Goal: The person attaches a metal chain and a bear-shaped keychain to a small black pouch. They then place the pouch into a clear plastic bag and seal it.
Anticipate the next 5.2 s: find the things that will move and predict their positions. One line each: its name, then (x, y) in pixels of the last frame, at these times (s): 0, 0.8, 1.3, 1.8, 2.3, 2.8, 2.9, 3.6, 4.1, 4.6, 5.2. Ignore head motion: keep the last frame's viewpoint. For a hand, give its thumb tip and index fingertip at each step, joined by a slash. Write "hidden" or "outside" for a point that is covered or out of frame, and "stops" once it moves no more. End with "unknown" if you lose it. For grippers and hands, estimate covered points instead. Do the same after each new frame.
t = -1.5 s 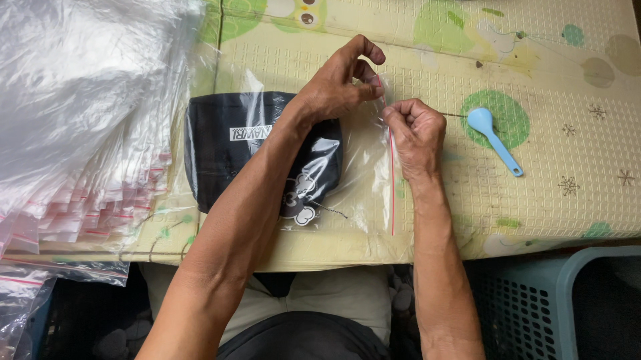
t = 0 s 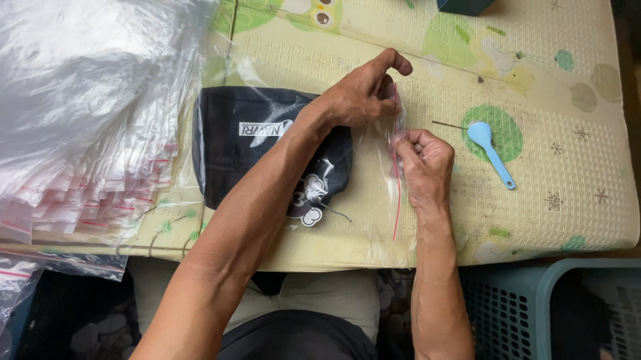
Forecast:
left hand: (391, 107)/(406, 76) (399, 115)/(412, 75) (394, 127)/(408, 98) (399, 118)/(407, 89) (401, 118)/(408, 88) (401, 118)/(407, 87) (402, 118)/(408, 88) (402, 115)/(408, 88) stops
right hand: (395, 137)/(393, 141) (397, 141)/(395, 147) (397, 143)/(393, 149) (397, 151)/(394, 161) (397, 160)/(394, 169) (397, 171)/(395, 171) (397, 168)/(396, 170) (396, 166)/(393, 176) (396, 173)/(391, 180) (398, 179)/(396, 187) (395, 187)/(395, 197)

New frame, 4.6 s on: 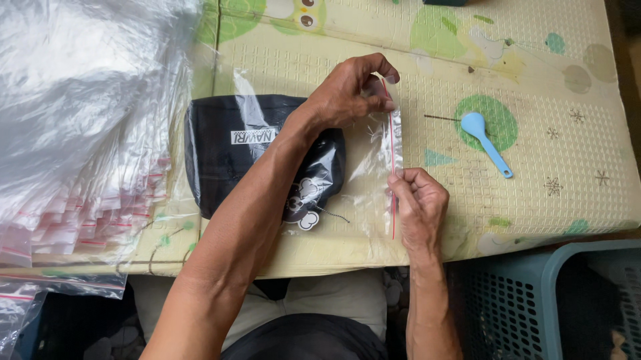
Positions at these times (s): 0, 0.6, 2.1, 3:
right hand: (393, 176)/(392, 185) (390, 185)/(390, 195) (391, 195)/(388, 208) (396, 200)/(389, 207)

